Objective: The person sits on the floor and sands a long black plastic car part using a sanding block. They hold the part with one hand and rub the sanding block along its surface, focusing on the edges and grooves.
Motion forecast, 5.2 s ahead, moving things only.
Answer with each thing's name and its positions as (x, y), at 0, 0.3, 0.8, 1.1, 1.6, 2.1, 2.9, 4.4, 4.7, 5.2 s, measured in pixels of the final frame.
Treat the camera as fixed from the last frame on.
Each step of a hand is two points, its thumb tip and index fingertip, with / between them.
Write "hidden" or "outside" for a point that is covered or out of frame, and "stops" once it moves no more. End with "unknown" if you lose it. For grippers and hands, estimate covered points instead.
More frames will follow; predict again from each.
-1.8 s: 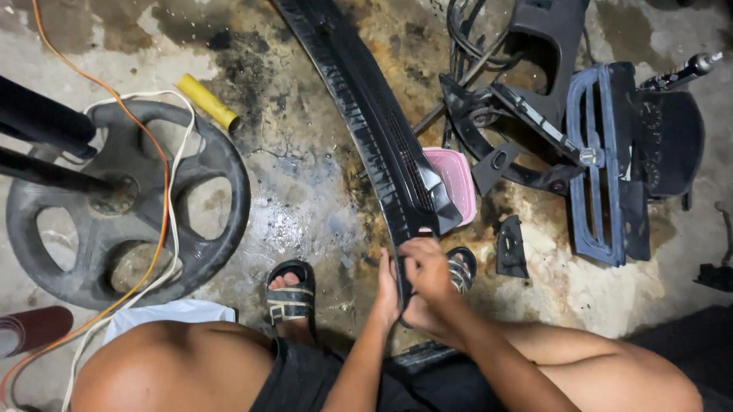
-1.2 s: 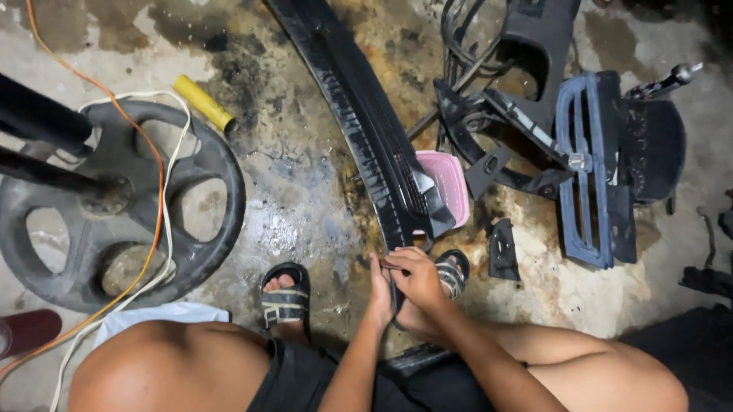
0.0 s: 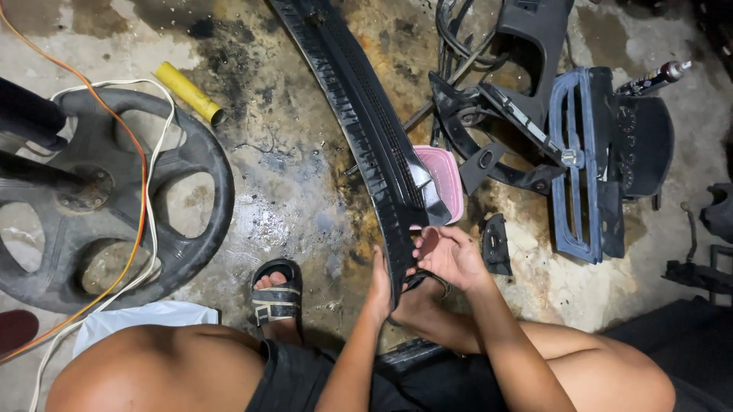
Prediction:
small reddish-brown sandpaper piece: (421, 241) (421, 239) (406, 243) (408, 243) (421, 251) (414, 251) (420, 266) (424, 253) (430, 259) (430, 245)
left hand: (379, 246)/(401, 247) (382, 239)/(371, 237) (401, 237)/(398, 226) (402, 239)/(396, 231) (419, 251)/(414, 240) (408, 246)/(405, 235) (412, 260)/(409, 243) (413, 253)/(411, 246) (421, 257)/(420, 247) (369, 241)/(364, 239)
right hand: (437, 232)/(424, 232) (426, 230)/(423, 226) (411, 257)/(410, 232) (426, 248)/(429, 226) (433, 254)/(418, 233) (421, 255)/(419, 243) (420, 270)/(420, 246) (421, 249)/(419, 244) (428, 255)/(424, 248) (427, 243)/(426, 237)

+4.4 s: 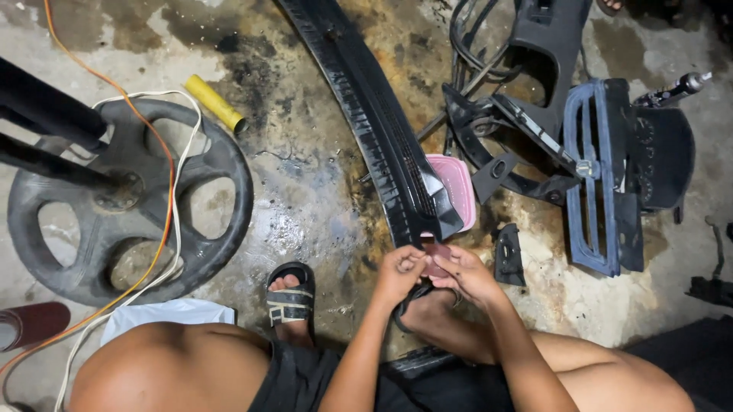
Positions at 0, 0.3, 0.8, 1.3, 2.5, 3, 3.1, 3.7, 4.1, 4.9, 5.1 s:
small reddish-brown sandpaper piece: (436, 261) (442, 266) (442, 253) hidden (411, 255) (415, 253) (415, 253) (415, 255) (418, 250) (414, 262) (413, 261)
left hand: (425, 260)/(424, 253) (433, 263)/(432, 254) (382, 247)/(378, 246) (396, 260)/(420, 269) (388, 256)/(422, 269) (393, 258)/(421, 269) (395, 257)/(423, 268) (394, 254)/(421, 266) (391, 254)/(419, 267) (391, 252)/(421, 265) (394, 251)/(423, 262)
right hand: (433, 256)/(432, 252) (440, 262)/(437, 255) (440, 251)/(438, 244) (411, 254)/(403, 254) (417, 256)/(406, 253) (420, 255)/(410, 255) (421, 250)/(412, 250) (423, 253)/(414, 252) (420, 251)/(412, 251) (412, 265)/(408, 255) (412, 266)/(405, 258)

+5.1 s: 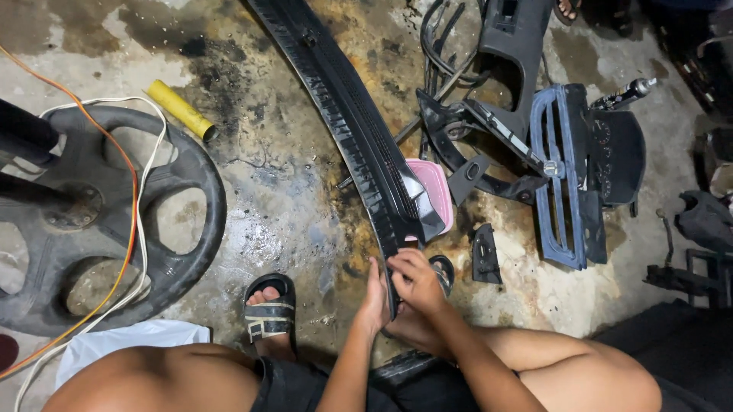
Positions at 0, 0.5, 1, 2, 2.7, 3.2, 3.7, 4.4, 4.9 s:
left hand: (375, 256)/(405, 266) (376, 261)/(404, 271) (370, 261)/(401, 271) (375, 262)/(405, 278) (370, 257)/(410, 275) (375, 261)/(413, 276) (387, 250)/(405, 254) (409, 288)/(398, 257) (410, 284)/(394, 252)
right hand: (394, 271)/(387, 263) (399, 268)/(390, 261) (398, 267)/(389, 260) (397, 265)/(391, 265) (404, 259)/(396, 259) (401, 264)/(393, 262) (414, 251)/(408, 243) (400, 266)/(388, 258) (406, 262)/(392, 256)

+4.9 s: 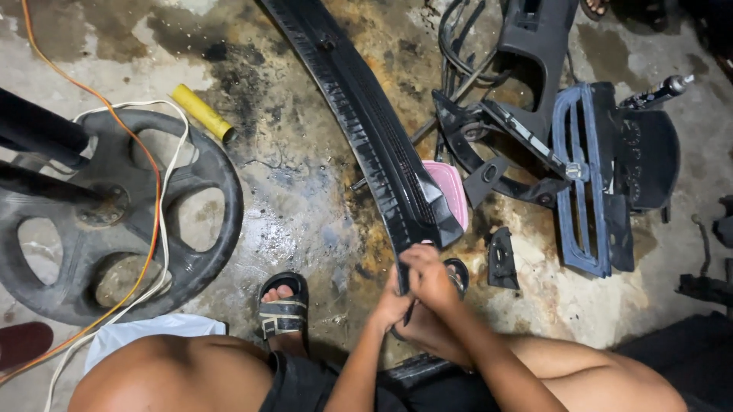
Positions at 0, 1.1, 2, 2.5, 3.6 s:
long black plastic cowl panel: (366, 130) (363, 116) (362, 116) (364, 122) (361, 128)

